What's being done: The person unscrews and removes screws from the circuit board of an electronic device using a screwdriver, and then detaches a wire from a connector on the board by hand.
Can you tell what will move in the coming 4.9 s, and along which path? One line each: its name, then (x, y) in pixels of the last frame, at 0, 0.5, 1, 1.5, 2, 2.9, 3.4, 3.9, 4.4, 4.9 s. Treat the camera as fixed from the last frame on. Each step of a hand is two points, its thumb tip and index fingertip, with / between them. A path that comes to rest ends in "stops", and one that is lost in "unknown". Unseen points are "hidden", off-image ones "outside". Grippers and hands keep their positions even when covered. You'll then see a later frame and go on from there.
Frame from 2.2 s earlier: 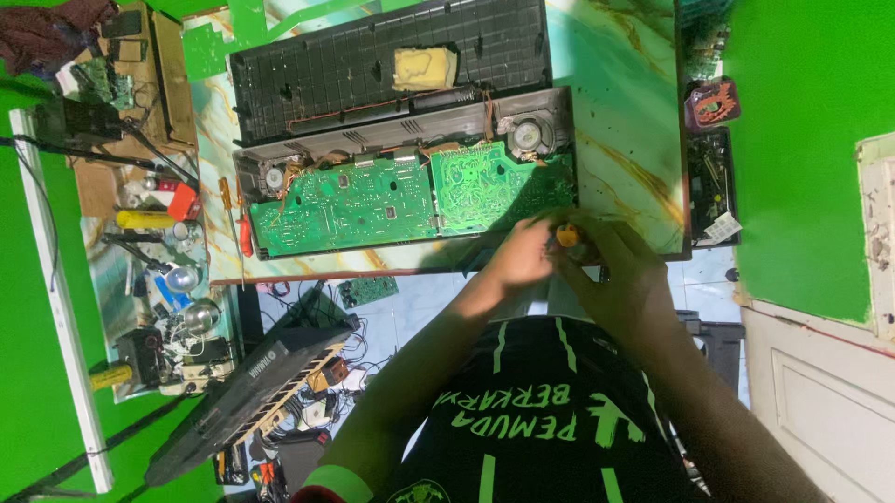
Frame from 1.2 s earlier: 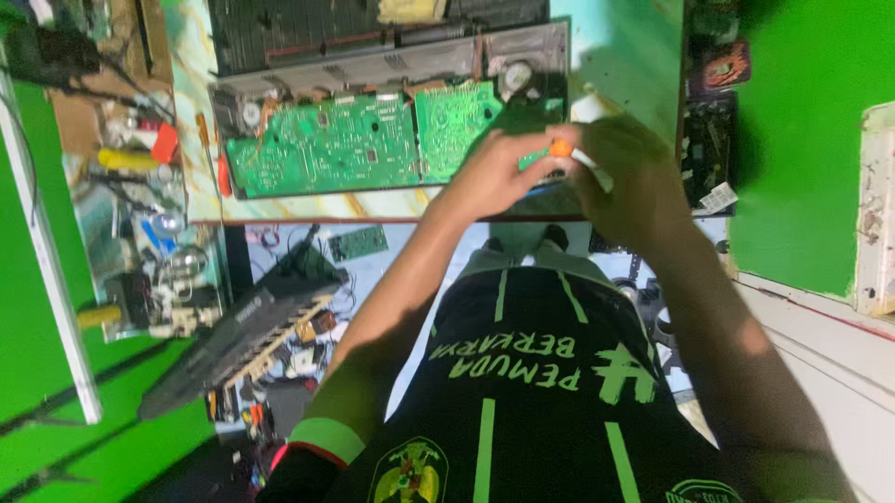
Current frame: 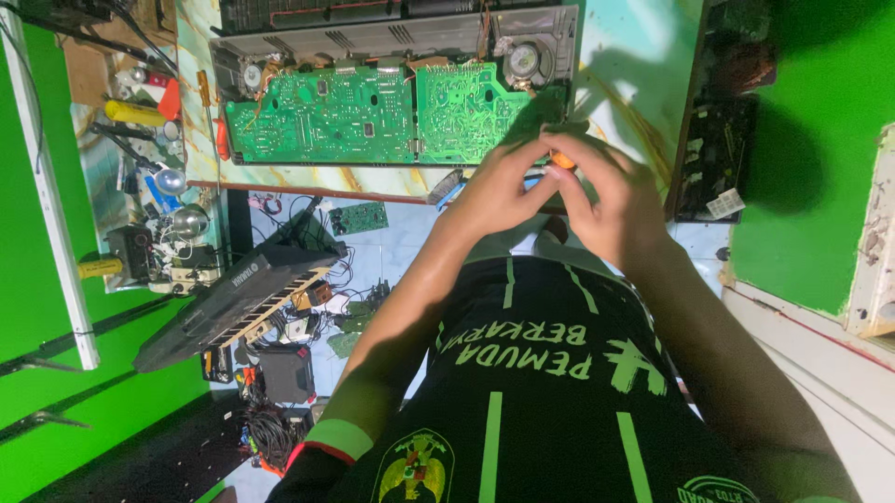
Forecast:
orange-handled screwdriver: (562, 161) (570, 158) (562, 161) (553, 169) (565, 149) (564, 153) (558, 140) (564, 139) (561, 142) (586, 161)
left hand: (557, 176)/(564, 148) (555, 169)/(564, 137) (554, 170)/(561, 138) (549, 171)/(553, 144) (553, 166)/(560, 142) (555, 165)/(560, 133) (555, 162)/(558, 130) (556, 159)/(564, 123) (551, 159)/(557, 137) (576, 177)/(584, 148)
right hand: (551, 170)/(550, 128) (561, 175)/(568, 123) (556, 180)/(567, 133) (564, 180)/(559, 149) (570, 170)/(565, 131) (556, 172)/(556, 135) (552, 166)/(567, 133) (545, 166)/(571, 134) (559, 170)/(567, 136) (597, 182)/(621, 133)

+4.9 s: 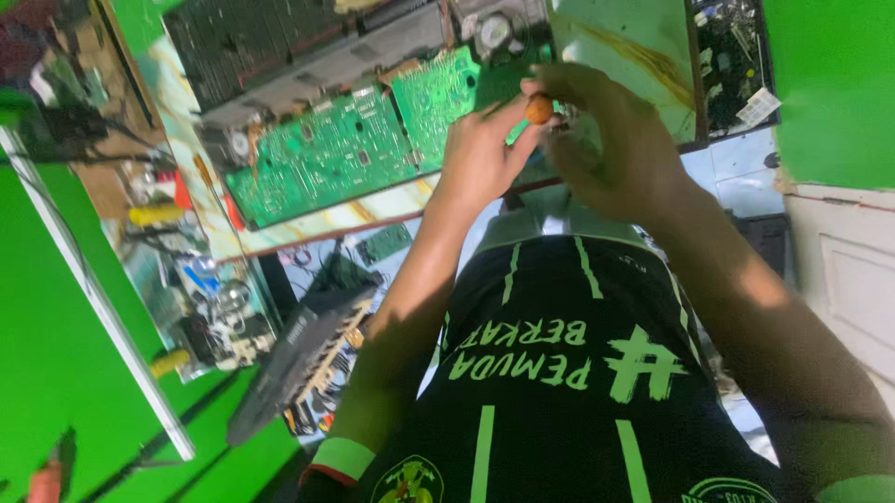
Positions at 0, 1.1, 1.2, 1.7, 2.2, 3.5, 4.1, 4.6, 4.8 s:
orange-handled screwdriver: (538, 110) (544, 123) (544, 120) (545, 113) (543, 112) (558, 64) (539, 72) stops
left hand: (542, 128)/(541, 94) (541, 135)/(538, 94) (537, 136)/(537, 100) (536, 126)/(535, 103) (537, 122)/(535, 105) (545, 95)/(544, 77) (540, 109)/(541, 96) (538, 99)/(539, 81) (539, 100)/(540, 82)
right hand: (549, 132)/(551, 72) (537, 141)/(541, 85) (535, 140)/(539, 91) (546, 132)/(535, 89) (546, 128)/(552, 91) (547, 82)/(551, 35) (533, 89)/(525, 47) stops

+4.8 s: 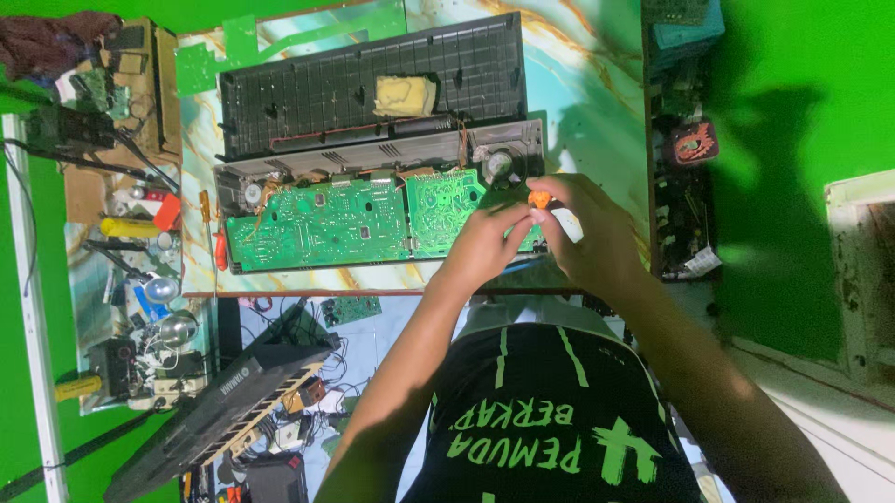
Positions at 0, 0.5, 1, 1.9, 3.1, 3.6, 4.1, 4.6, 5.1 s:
orange-handled screwdriver: (538, 201) (543, 203) (542, 218) (532, 229) (533, 206) (529, 196) (530, 200) (532, 204) (530, 210)
left hand: (533, 221)/(535, 208) (534, 224)/(538, 213) (533, 228)/(537, 212) (529, 238)/(531, 217) (534, 221)/(535, 197) (534, 210)/(528, 192) (532, 211)/(527, 194) (531, 220)/(529, 205) (531, 222)/(528, 205)
right hand: (535, 213)/(536, 180) (536, 221)/(541, 185) (535, 232)/(538, 200) (532, 242)/(526, 217) (534, 221)/(527, 181) (524, 215)/(528, 170) (528, 212)/(528, 177) (522, 214)/(522, 189) (522, 220)/(519, 194)

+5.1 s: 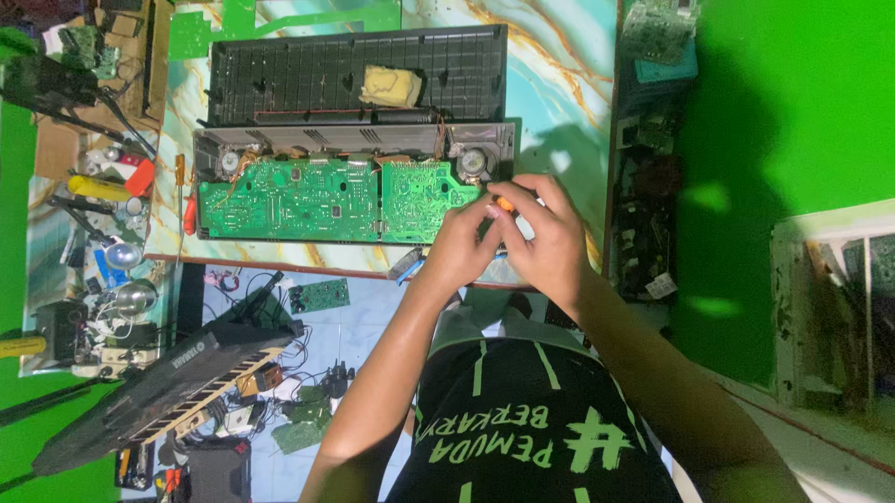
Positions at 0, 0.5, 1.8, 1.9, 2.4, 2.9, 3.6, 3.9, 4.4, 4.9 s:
orange-handled screwdriver: (505, 204) (500, 207) (503, 205) (508, 212) (510, 212) (507, 219) stops
right hand: (496, 209)/(496, 183) (495, 214)/(493, 186) (506, 223)/(494, 188) (500, 225)/(501, 193) (514, 220)/(504, 194) (513, 225)/(503, 202) stops

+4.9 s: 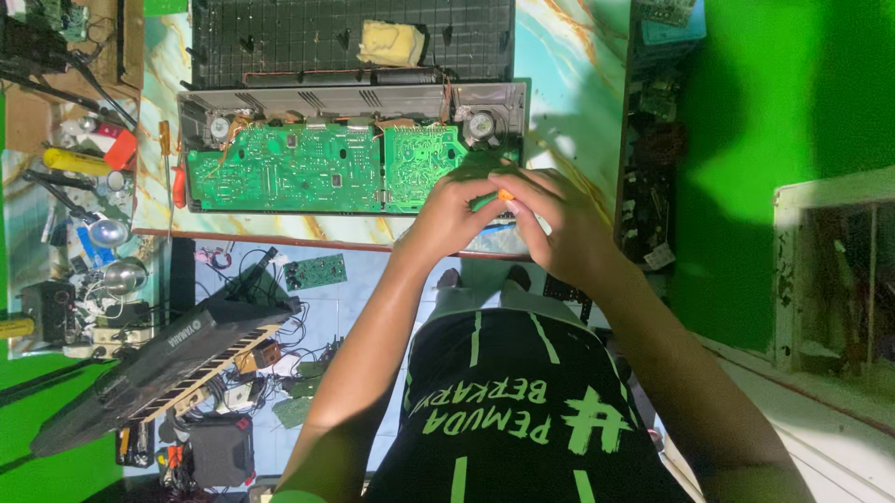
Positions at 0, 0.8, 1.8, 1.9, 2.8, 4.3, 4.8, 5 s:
orange-handled screwdriver: (503, 196) (509, 199) (495, 214) (496, 215) (502, 192) (503, 196) (494, 208) (495, 201)
left hand: (508, 203)/(510, 182) (512, 210)/(509, 198) (496, 214)/(499, 199) (495, 213)/(496, 193) (504, 206)/(505, 180) (504, 214)/(500, 191) stops
right hand: (514, 205)/(497, 174) (513, 211)/(505, 177) (504, 226)/(492, 200) (492, 228)/(491, 199) (497, 201)/(487, 168) (508, 214)/(498, 179) (501, 225)/(488, 198) (498, 214)/(499, 184)

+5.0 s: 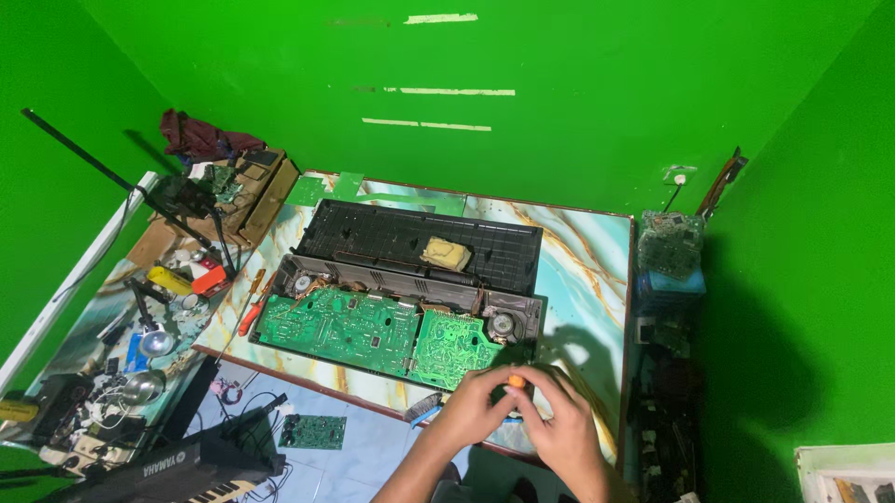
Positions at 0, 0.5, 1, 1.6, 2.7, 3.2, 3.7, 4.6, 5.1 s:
orange-handled screwdriver: (515, 381) (513, 374) (517, 379) (509, 378) (521, 375) (523, 378) (524, 366) (526, 374) (537, 380)
right hand: (515, 389)/(520, 365) (518, 385)/(513, 363) (515, 387)/(517, 352) (509, 384)/(512, 361) (513, 386)/(527, 357) (518, 381)/(521, 352) (524, 371)/(529, 354) (504, 375)/(522, 348) (515, 385)/(521, 372)

